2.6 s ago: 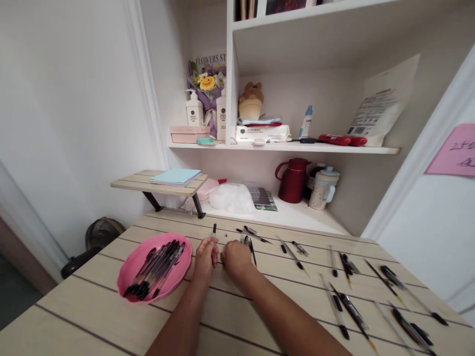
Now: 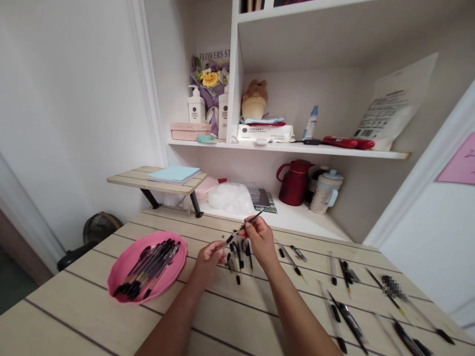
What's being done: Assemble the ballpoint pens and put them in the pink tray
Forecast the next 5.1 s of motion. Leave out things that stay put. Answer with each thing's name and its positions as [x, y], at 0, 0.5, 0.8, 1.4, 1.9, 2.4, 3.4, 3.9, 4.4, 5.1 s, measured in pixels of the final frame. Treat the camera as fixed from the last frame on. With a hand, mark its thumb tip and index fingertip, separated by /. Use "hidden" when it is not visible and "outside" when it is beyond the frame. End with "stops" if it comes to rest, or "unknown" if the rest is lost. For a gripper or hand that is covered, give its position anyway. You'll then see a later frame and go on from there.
clear pen barrel with black grip: [223, 245] [224, 245] [224, 247] [225, 246] [219, 244] [214, 239] [223, 245] stops
thin black ink refill: [250, 221] [249, 222] [251, 220] [245, 225] [225, 234] hidden hidden hidden hidden hidden
left hand: [225, 252]/[226, 246] [225, 252]/[225, 245] [225, 253]/[225, 246] [226, 251]/[226, 244] [221, 247]/[223, 241] [216, 244]/[216, 239] [224, 251]/[225, 244] stops
right hand: [246, 223]/[246, 222] [246, 223]/[245, 223] [246, 223]/[246, 223] [239, 230]/[238, 229] [238, 228]/[235, 228] [228, 262]/[226, 263] [232, 232]/[233, 232] [233, 234]/[231, 233] [231, 235]/[233, 237] [230, 237]/[234, 238]

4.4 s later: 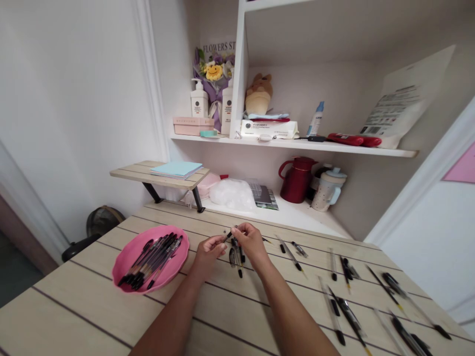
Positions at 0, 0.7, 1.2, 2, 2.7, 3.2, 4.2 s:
clear pen barrel with black grip: [224, 240] [225, 241] [225, 240] [225, 242] [225, 241] [215, 234] [225, 241]
small silver pen tip: [232, 231] [234, 230] [235, 230] [234, 230] [234, 231] [220, 219] hidden
clear pen cap with black clip: hidden hidden hidden hidden hidden [245, 240] [238, 226]
right hand: [233, 230]/[235, 232] [232, 231]/[236, 233] [234, 230]/[234, 229] [234, 231]/[236, 230] [234, 230]/[234, 229] [229, 257]/[230, 251] [237, 227]/[238, 224]

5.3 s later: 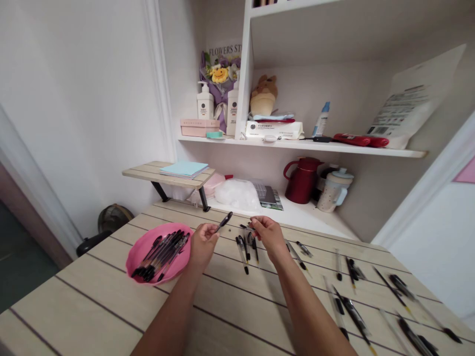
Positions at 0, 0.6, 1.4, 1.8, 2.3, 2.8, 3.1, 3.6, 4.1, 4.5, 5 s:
clear pen barrel with black grip: [217, 227] [167, 242] hidden hidden hidden hidden hidden hidden hidden hidden hidden
clear pen barrel with black grip: [242, 255] [242, 255] [242, 255] [246, 255] [226, 251] [221, 249] [222, 250] [225, 249] [234, 249] stops
thin black ink refill: hidden hidden hidden hidden hidden hidden hidden [254, 243] [256, 216] stops
left hand: [217, 234]/[217, 228] [168, 241]/[170, 244] [228, 247]/[232, 248] [230, 253]/[233, 250] [228, 243]/[227, 249] [227, 242]/[224, 244] [228, 243]/[226, 245] [230, 243]/[229, 245] [238, 248]/[241, 245] stops
right hand: [253, 219]/[252, 221] [257, 219]/[256, 222] [254, 242]/[252, 245] [245, 251]/[247, 249] [228, 254]/[229, 258] [248, 257]/[250, 251] [252, 257]/[248, 254] [259, 253]/[257, 255] [248, 225]/[248, 226] stops

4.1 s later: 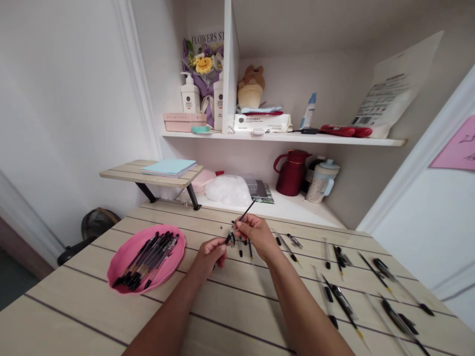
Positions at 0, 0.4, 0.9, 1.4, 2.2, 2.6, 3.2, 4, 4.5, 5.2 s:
clear pen barrel with black grip: [221, 250] [220, 250] [221, 250] [221, 250] [218, 246] [217, 246] [217, 247] [209, 245] [204, 239] [217, 243]
thin black ink refill: [244, 214] [243, 214] [243, 215] [242, 214] [239, 215] [242, 215] [241, 215] [214, 227] hidden hidden
small silver pen tip: [220, 227] [220, 227] [220, 227] [220, 227] [220, 227] [220, 227] [220, 227] [220, 227] [223, 225] [226, 220]
left hand: [228, 247]/[231, 243] [227, 247]/[231, 243] [227, 247]/[231, 244] [228, 248]/[230, 243] [227, 248]/[223, 243] [227, 248]/[222, 243] [226, 247]/[222, 242] [216, 238]/[217, 234] [209, 232]/[212, 229] [222, 240]/[225, 239]
right hand: [236, 223]/[237, 224] [235, 224]/[235, 225] [235, 225]/[235, 225] [235, 227]/[234, 227] [233, 225]/[233, 228] [234, 224]/[233, 225] [232, 227]/[232, 229] [237, 219]/[234, 222] [220, 225]/[218, 224] [227, 219]/[228, 217]

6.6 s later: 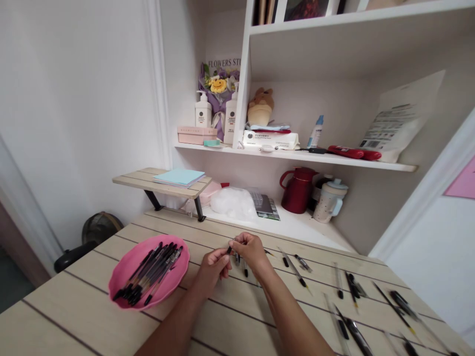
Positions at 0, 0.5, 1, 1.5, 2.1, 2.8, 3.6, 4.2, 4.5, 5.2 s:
clear pen cap with black clip: [237, 259] [237, 259] [237, 259] [237, 259] [237, 259] [237, 259] [235, 238] [234, 237] [236, 239] [234, 242]
right hand: [229, 243]/[234, 246] [231, 242]/[231, 240] [228, 246]/[233, 244] [229, 244]/[230, 242] [230, 242]/[233, 244] [236, 236]/[235, 238] [238, 242]/[235, 243] [233, 241]/[234, 232] [234, 244]/[234, 234] [230, 248]/[230, 243]

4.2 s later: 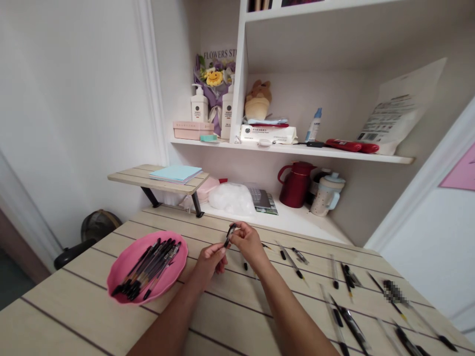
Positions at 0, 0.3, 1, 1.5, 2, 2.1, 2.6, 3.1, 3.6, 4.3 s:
clear pen barrel with black grip: [221, 253] [222, 254] [223, 255] [219, 246] [156, 248] [153, 251] hidden hidden hidden hidden
clear pen cap with black clip: [232, 231] [233, 233] [231, 237] [226, 234] [164, 237] [162, 241] hidden hidden hidden hidden
clear pen barrel with black end: [245, 262] [245, 262] [245, 262] [245, 262] [245, 262] [245, 262] [245, 262] [245, 262] [239, 260] [231, 258]
left hand: [227, 250]/[230, 250] [226, 253]/[230, 257] [228, 252]/[231, 255] [224, 243]/[228, 246] [158, 249]/[160, 249] [156, 253]/[157, 255] [164, 253]/[162, 255] [165, 267]/[166, 263] [206, 266]/[207, 267] [236, 252]/[238, 251]
right hand: [230, 236]/[231, 227] [232, 238]/[232, 229] [228, 242]/[228, 238] [235, 233]/[234, 234] [262, 253]/[261, 258] [263, 258]/[262, 263] [267, 265]/[267, 270] [260, 275]/[261, 283] [244, 265]/[246, 263] [261, 255]/[261, 256]

